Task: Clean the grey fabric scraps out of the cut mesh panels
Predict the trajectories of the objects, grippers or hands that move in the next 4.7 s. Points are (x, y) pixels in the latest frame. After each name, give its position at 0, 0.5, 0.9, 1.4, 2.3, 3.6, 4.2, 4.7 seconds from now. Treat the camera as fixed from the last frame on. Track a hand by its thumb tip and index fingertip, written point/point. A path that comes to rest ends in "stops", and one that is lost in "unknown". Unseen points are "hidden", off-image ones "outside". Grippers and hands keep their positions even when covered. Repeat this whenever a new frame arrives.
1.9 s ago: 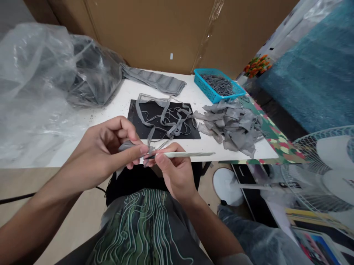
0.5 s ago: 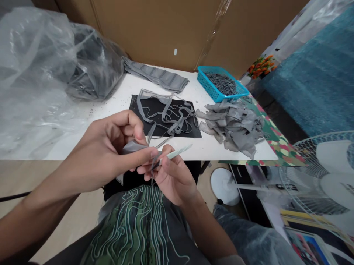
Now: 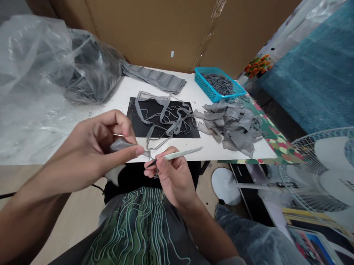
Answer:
white-handled craft knife: (177, 155) (194, 143) (212, 126) (264, 39) (301, 62) (155, 89) (153, 93) (154, 93)
small grey fabric scrap: (119, 153) (74, 143) (145, 114) (148, 124) (222, 109) hidden hidden hidden
tangle of grey fabric strips and cords: (164, 116) (164, 116) (164, 116) (164, 116) (164, 116) (158, 122) (158, 125) (159, 126)
thin grey cord: (156, 166) (168, 151) (185, 144) (238, 67) hidden hidden hidden hidden
left hand: (147, 151)/(127, 141) (107, 142)/(85, 126) (163, 100)/(153, 97) (158, 113)/(150, 114) (230, 108)/(230, 110) (133, 102)/(138, 105) (129, 107)/(140, 108) (128, 108)/(140, 108)
right hand: (159, 157)/(157, 161) (170, 156)/(171, 158) (189, 138)/(189, 141) (241, 62)/(239, 66) (251, 74)/(249, 78) (140, 96)/(141, 100) (140, 101)/(139, 104) (140, 101)/(139, 104)

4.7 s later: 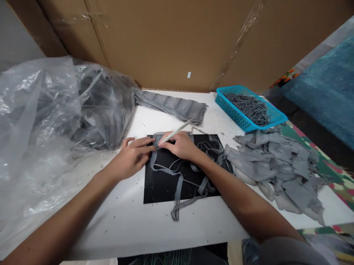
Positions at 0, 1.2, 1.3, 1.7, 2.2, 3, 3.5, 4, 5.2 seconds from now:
white-handled craft knife: (175, 132) (182, 137) (181, 137) (178, 132) (176, 138) (179, 134) (178, 143) (214, 120) (263, 120)
tangle of grey fabric strips and cords: (181, 170) (181, 170) (181, 170) (182, 171) (183, 172) (182, 172) (181, 173) (187, 163) (194, 164)
right hand: (158, 144)/(158, 147) (165, 142)/(163, 143) (163, 143)/(162, 145) (161, 142)/(159, 145) (159, 143)/(158, 146) (161, 142)/(159, 146) (164, 138)/(163, 142) (207, 119)/(204, 122) (223, 129)/(220, 134)

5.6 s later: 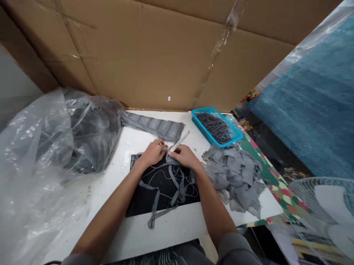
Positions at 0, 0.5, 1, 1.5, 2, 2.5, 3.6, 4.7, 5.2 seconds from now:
white-handled craft knife: (179, 142) (187, 143) (195, 151) (201, 166) (219, 166) (225, 177) (156, 162) (227, 118) (238, 112)
tangle of grey fabric strips and cords: (171, 180) (172, 180) (171, 179) (168, 178) (166, 174) (165, 175) (163, 174) (166, 174) (163, 175)
left hand: (165, 150)/(169, 151) (169, 146)/(165, 154) (165, 140)/(160, 148) (161, 138)/(161, 138) (161, 138)/(162, 142) (160, 139)/(158, 147) (134, 179)/(142, 167) (137, 181)/(140, 168) (141, 182)/(141, 165)
right hand: (169, 153)/(168, 154) (171, 146)/(172, 149) (176, 150)/(177, 154) (181, 156)/(180, 160) (203, 155)/(201, 157) (203, 165)/(200, 167) (140, 166)/(140, 168) (218, 118)/(214, 119) (227, 115)/(224, 115)

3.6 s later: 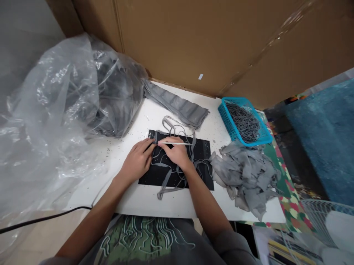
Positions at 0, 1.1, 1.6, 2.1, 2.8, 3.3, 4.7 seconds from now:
white-handled craft knife: (175, 144) (268, 114) (285, 111) (301, 195) (316, 235) (277, 180) (288, 159)
tangle of grey fabric strips and cords: (176, 156) (179, 157) (174, 157) (189, 158) (264, 171) hidden hidden
left hand: (150, 154)/(159, 144) (153, 156)/(158, 144) (156, 158)/(159, 142) (209, 152)/(202, 156) (282, 143)/(281, 140) (238, 131)/(238, 124) (190, 120)/(190, 117)
right hand: (158, 142)/(157, 145) (257, 113)/(250, 113) (268, 111)/(263, 111) (277, 171)/(269, 167) (297, 204)/(290, 200) (256, 165)/(249, 165) (256, 143)/(250, 144)

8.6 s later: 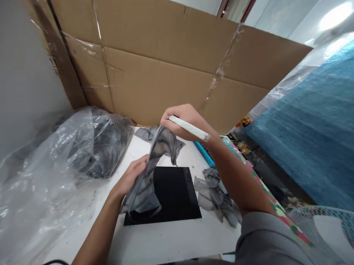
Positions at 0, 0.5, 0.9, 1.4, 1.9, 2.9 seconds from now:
white-handled craft knife: (188, 127) (197, 140) (167, 219) (201, 220) (173, 198) (184, 140)
large grey cut mesh panel: (150, 169) (149, 168) (151, 204) (157, 201) (149, 203) (162, 168)
left hand: (146, 158)/(157, 155) (125, 174)/(120, 188) (158, 192)/(154, 197) (124, 194)/(118, 195) (145, 172)/(140, 165) (142, 131)/(139, 131)
right hand: (166, 121)/(165, 127) (181, 128)/(180, 132) (152, 196)/(157, 209) (194, 198)/(193, 209) (173, 189)/(173, 186) (184, 133)/(182, 133)

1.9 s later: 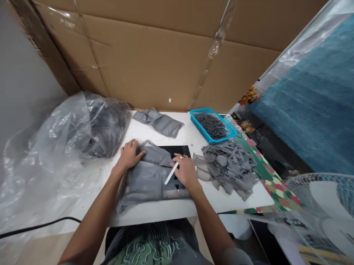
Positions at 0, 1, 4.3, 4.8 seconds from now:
white-handled craft knife: (172, 172) (181, 118) hidden (163, 168)
large grey cut mesh panel: (150, 177) (162, 147) stops
left hand: (144, 151)/(139, 145) (138, 111)/(135, 112) (144, 166)/(148, 147) (141, 180)/(150, 153)
right hand: (172, 164)/(172, 162) (180, 111)/(179, 111) unknown

